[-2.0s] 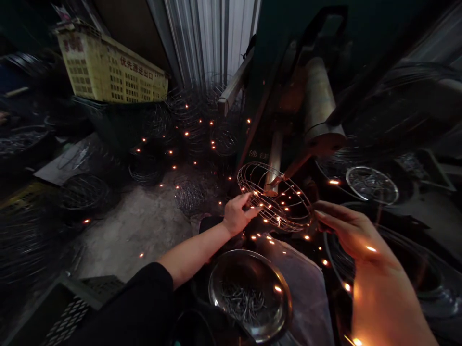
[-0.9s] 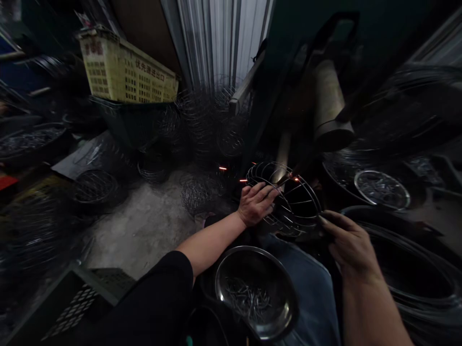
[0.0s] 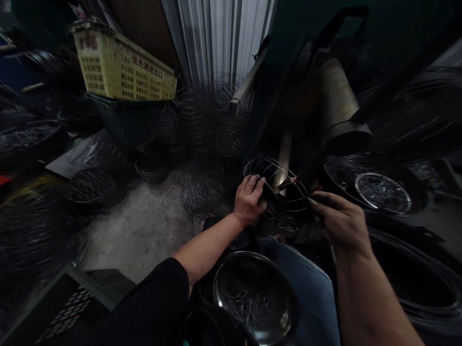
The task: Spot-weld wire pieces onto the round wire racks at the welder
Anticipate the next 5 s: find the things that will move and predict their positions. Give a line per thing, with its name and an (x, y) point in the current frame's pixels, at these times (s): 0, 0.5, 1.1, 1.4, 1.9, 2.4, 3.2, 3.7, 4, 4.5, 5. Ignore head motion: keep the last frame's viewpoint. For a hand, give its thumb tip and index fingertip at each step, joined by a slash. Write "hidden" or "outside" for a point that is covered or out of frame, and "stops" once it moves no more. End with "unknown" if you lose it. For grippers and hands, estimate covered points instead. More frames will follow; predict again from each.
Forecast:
round wire rack: (279, 194) (280, 193) (285, 199) (284, 202) (283, 202) (283, 201) (283, 201) (274, 196) (262, 198) stops
left hand: (261, 198)/(263, 182) (289, 185)/(286, 180) (283, 184)/(282, 182) (290, 201)/(288, 198) (287, 194)/(288, 187) (291, 195)/(291, 193) (272, 208)/(268, 190) (261, 197)/(264, 180) (259, 191)/(266, 178) stops
right hand: (303, 198)/(310, 194) (299, 202)/(302, 199) (301, 203)/(303, 201) (302, 207)/(304, 206) (302, 208)/(305, 205) (302, 206)/(306, 203) (302, 195)/(309, 191) unknown

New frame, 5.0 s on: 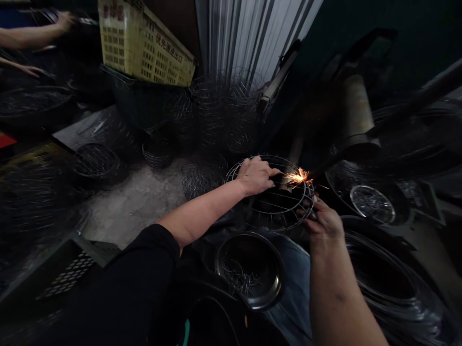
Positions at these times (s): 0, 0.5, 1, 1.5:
round wire rack: (271, 192) (282, 188) (290, 197) (289, 191)
left hand: (273, 184)/(279, 176) (267, 186)/(275, 176) (278, 198)/(276, 191) (277, 194)/(275, 190)
right hand: (304, 192)/(310, 197) (311, 179)/(315, 179) (319, 218)/(323, 212) (319, 197)/(322, 196)

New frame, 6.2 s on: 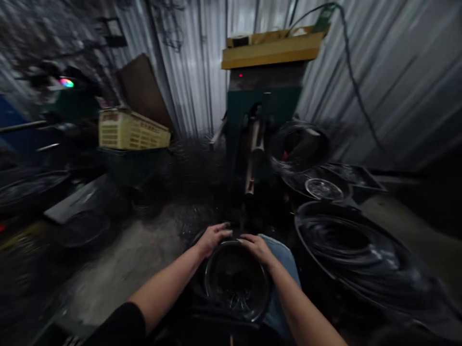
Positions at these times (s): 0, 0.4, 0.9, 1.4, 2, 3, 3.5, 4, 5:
round wire rack: hidden hidden outside outside (256, 202) (250, 201) (255, 196) (259, 191) (254, 187)
left hand: (229, 228)/(230, 223) (234, 232)/(232, 227) (235, 223)/(235, 216) (231, 223)/(230, 213) (233, 220)/(226, 194) (233, 195)/(231, 190) (226, 179)/(232, 177) (237, 191)/(226, 188) (236, 189)/(233, 191)

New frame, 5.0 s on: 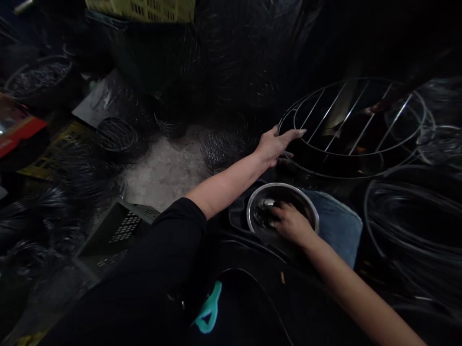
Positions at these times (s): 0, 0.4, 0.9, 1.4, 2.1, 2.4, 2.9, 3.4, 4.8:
round wire rack: (354, 128) (353, 127) (356, 128) (351, 126) (352, 129) (350, 129) (358, 129) (356, 120) (361, 95)
short wire pieces: hidden hidden hidden hidden hidden (288, 213) (353, 238) (359, 221) (364, 134)
left hand: (311, 126)/(296, 126) (312, 125)/(294, 122) (315, 127)/(294, 121) (313, 128)/(282, 121) (312, 129)/(286, 121) (311, 128)/(291, 122) (315, 126)/(297, 118) (314, 124)/(297, 121) (319, 95)/(305, 94)
right hand: (281, 222)/(270, 212) (305, 223)/(296, 216) (272, 215)/(267, 211) (269, 213)/(267, 209) (266, 214)/(262, 212) (283, 211)/(283, 206) (346, 233)/(337, 231) (357, 221)/(351, 217) (361, 133)/(356, 136)

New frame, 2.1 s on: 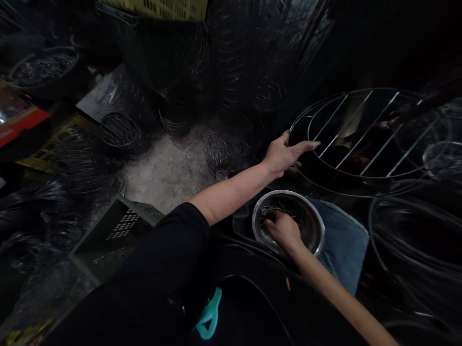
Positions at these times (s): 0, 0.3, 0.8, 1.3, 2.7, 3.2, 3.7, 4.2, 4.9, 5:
round wire rack: (365, 140) (362, 140) (370, 140) (368, 132) (376, 107) (374, 104) (372, 104) (374, 103) (370, 108) (368, 108)
short wire pieces: hidden (293, 221) (358, 250) (365, 233) (377, 147) (366, 144) (362, 141) (370, 133) (374, 157) (373, 156)
left hand: (324, 138)/(296, 128) (323, 137)/(301, 129) (326, 135)/(307, 126) (326, 133)/(307, 128) (334, 104)/(317, 102) (332, 99)/(315, 94) (330, 96)/(319, 96) (335, 91)/(320, 96) (333, 96)/(312, 96) (331, 100)/(310, 99)
right hand: (269, 220)/(265, 218) (289, 219)/(288, 213) (352, 245)/(342, 242) (363, 234)/(356, 228) (374, 146)/(368, 148) (372, 143)/(368, 147) (369, 141)/(366, 144) (373, 134)/(372, 135) (375, 150)/(386, 158) (374, 151)/(382, 158)

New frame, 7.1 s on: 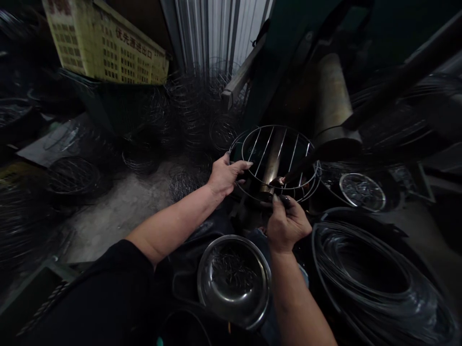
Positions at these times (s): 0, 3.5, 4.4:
round wire rack: (275, 165) (265, 176) (276, 168)
short wire pieces: (277, 195) (279, 222) (277, 195)
left hand: (254, 163)/(242, 159) (243, 169)/(231, 161) (255, 162)/(242, 152)
right hand: (276, 195)/(275, 198) (280, 227)/(288, 219) (276, 197)/(278, 198)

